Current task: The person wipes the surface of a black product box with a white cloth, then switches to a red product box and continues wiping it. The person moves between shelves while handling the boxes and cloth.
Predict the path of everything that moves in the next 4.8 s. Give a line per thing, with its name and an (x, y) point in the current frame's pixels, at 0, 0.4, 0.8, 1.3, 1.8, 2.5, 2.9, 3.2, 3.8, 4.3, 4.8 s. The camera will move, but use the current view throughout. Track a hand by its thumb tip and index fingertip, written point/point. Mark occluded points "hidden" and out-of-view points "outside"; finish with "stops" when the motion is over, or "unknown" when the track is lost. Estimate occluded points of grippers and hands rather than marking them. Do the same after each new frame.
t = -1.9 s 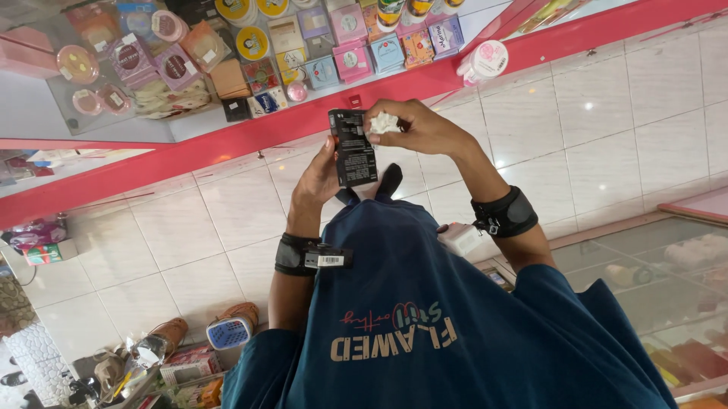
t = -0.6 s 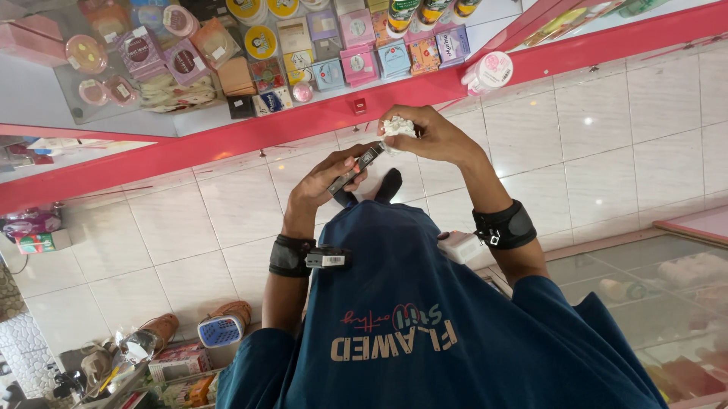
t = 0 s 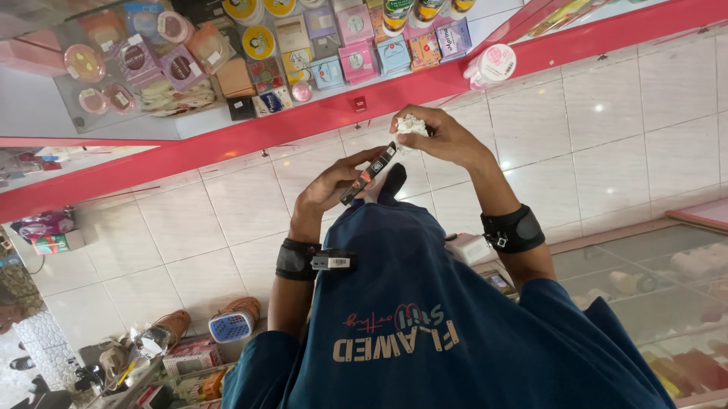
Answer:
black makeup palette box: (370, 173) (367, 179) (372, 185) (351, 117) (331, 104) (304, 61) (293, 49) (290, 24) stops
crumpled white cloth: (409, 128) (394, 144) (380, 136) (396, 145) (389, 118) (335, 95) (321, 79) (316, 62) (319, 115) (317, 144) (317, 153)
left hand: (361, 172)/(383, 153) (352, 165)/(362, 140) (357, 160)/(363, 143) (329, 132)/(335, 105) (340, 127)/(329, 104) (297, 84)/(315, 95) (255, 73)/(286, 74) (253, 60)/(279, 48) (319, 104)/(332, 96) (315, 134)/(326, 126) (313, 145)/(325, 137)
right hand: (396, 140)/(394, 133) (383, 159)/(376, 148) (369, 152)/(359, 136) (387, 163)/(376, 148) (380, 138)/(368, 115) (327, 109)/(321, 87) (311, 90)/(296, 57) (304, 72)/(289, 31) (316, 127)/(305, 101) (365, 106)/(360, 88) (355, 111)/(354, 90)

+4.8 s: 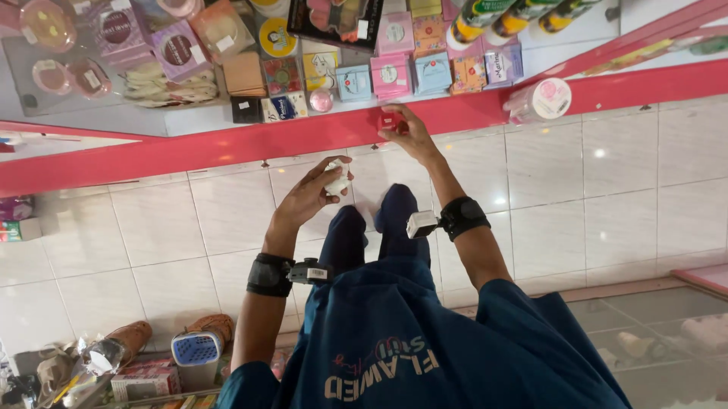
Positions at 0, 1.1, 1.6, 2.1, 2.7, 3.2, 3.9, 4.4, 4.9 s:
crumpled white cloth: (337, 178) (598, 247) outside outside outside outside outside outside outside
small red product box: (390, 122) (624, 297) outside outside outside outside outside outside outside
left hand: (334, 169)/(348, 161) (612, 257)/(604, 242) outside outside outside outside outside outside outside
right hand: (381, 134)/(383, 110) (635, 306)/(636, 288) outside outside outside outside outside outside outside

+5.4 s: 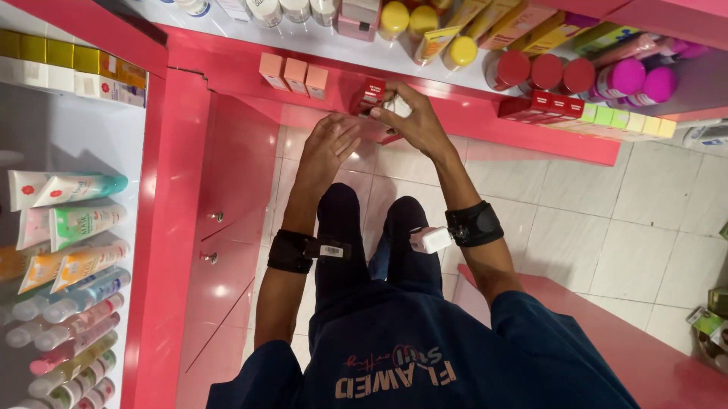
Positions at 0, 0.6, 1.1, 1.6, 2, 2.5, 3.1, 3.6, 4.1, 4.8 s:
crumpled white cloth: (397, 108) (420, 120) (553, 201) (546, 214) (571, 228) (511, 299) (323, 408) outside outside outside
small red product box: (370, 98) (337, 77) stops
small red product box: (530, 106) (530, 106) (530, 106) (526, 84) (523, 136) (479, 291) outside outside outside outside
left hand: (336, 128)/(340, 117) (362, 141)/(374, 138) (522, 107)/(522, 69) (524, 91)/(526, 72) (518, 139)/(525, 125) (476, 280)/(470, 243) outside/(277, 404) outside outside outside
right hand: (373, 111)/(374, 91) (397, 126)/(393, 107) (550, 183)/(530, 181) (541, 197)/(522, 194) (554, 219)/(558, 177) (485, 303)/(460, 284) (310, 381)/(301, 399) outside outside outside

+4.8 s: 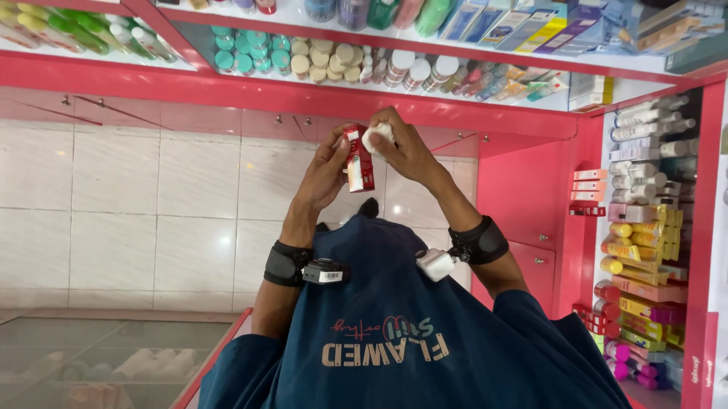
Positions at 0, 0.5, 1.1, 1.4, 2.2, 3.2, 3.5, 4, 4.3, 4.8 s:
crumpled white cloth: (378, 139) (421, 131) (441, 103) (436, 84) (480, 114) (640, 204) (646, 212) (637, 216) (626, 222) (624, 218)
small red product box: (358, 158) (398, 150) (404, 124) (408, 101) (448, 119) (583, 197) (604, 197) (601, 203) (606, 206) (606, 199)
left hand: (345, 140)/(356, 128) (390, 132)/(400, 118) (400, 106)/(409, 95) (409, 83)/(420, 73) (458, 98)/(468, 104) (600, 184)/(603, 187) (620, 183)/(624, 185) (614, 196)/(621, 192) (612, 206)/(623, 190) (613, 196)/(619, 180)
right hand: (372, 136)/(373, 126) (406, 141)/(410, 125) (426, 109)/(436, 92) (420, 87)/(431, 72) (473, 108)/(479, 102) (645, 201)/(640, 198) (641, 212)/(646, 204) (635, 216)/(635, 208) (622, 221)/(629, 210) (625, 218)/(622, 207)

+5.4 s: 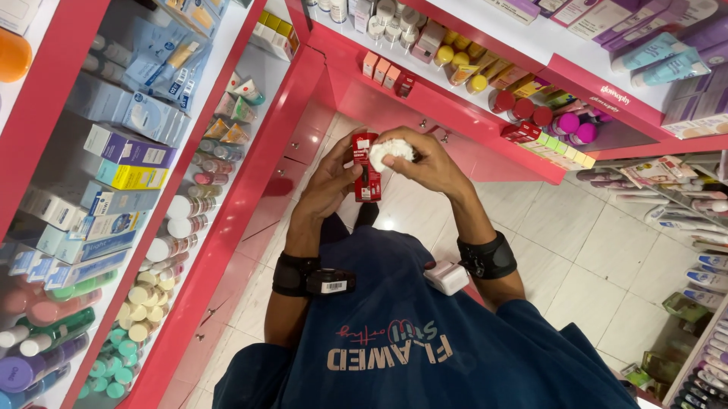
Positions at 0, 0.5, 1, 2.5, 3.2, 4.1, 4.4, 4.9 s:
crumpled white cloth: (390, 153) (382, 157) (376, 174) (327, 114) (292, 99) (337, 50) (353, 45) (355, 68)
small red product box: (366, 167) (355, 163) (349, 173) (293, 144) (260, 128) (302, 78) (317, 76) (321, 91)
left hand: (363, 166)/(362, 131) (350, 160)/(350, 125) (346, 171)/(344, 135) (287, 155)/(302, 126) (252, 140)/(271, 109) (296, 92)/(308, 58) (313, 88)/(322, 59) (317, 98)/(326, 68)
right hand: (385, 162)/(379, 143) (375, 166)/(368, 149) (369, 182)/(362, 167) (317, 117)/(315, 105) (282, 102)/(280, 91) (330, 52)/(326, 38) (344, 47)/(340, 36) (347, 70)/(342, 61)

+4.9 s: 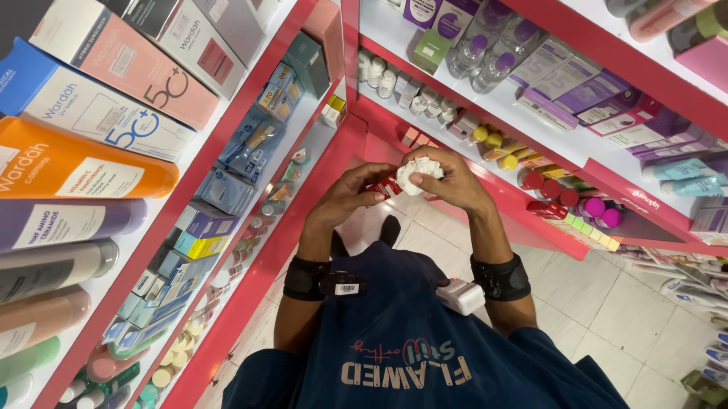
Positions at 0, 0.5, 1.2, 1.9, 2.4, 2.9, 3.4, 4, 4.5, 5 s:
crumpled white cloth: (419, 175) (428, 171) (418, 171) (419, 170) (411, 186) (393, 232) (437, 229) (450, 233) (417, 248) (377, 249)
small red product box: (384, 189) (391, 191) (381, 190) (381, 190) (374, 205) (361, 215) (406, 207) (423, 236) (394, 253) (349, 243)
left hand: (382, 196)/(391, 168) (387, 202)/(396, 172) (378, 200)/(387, 170) (378, 200)/(387, 169) (371, 215)/(383, 182) (360, 218)/(364, 188) (402, 209)/(394, 167) (427, 239)/(412, 207) (395, 257)/(377, 224) (346, 248)/(337, 214)
right hand: (412, 177)/(407, 166) (421, 173)/(415, 160) (412, 172)/(407, 161) (411, 172)/(405, 160) (404, 187)/(400, 175) (385, 236)/(382, 222) (430, 237)/(425, 221) (447, 241)/(437, 227) (418, 259)/(406, 244) (377, 260)/(365, 245)

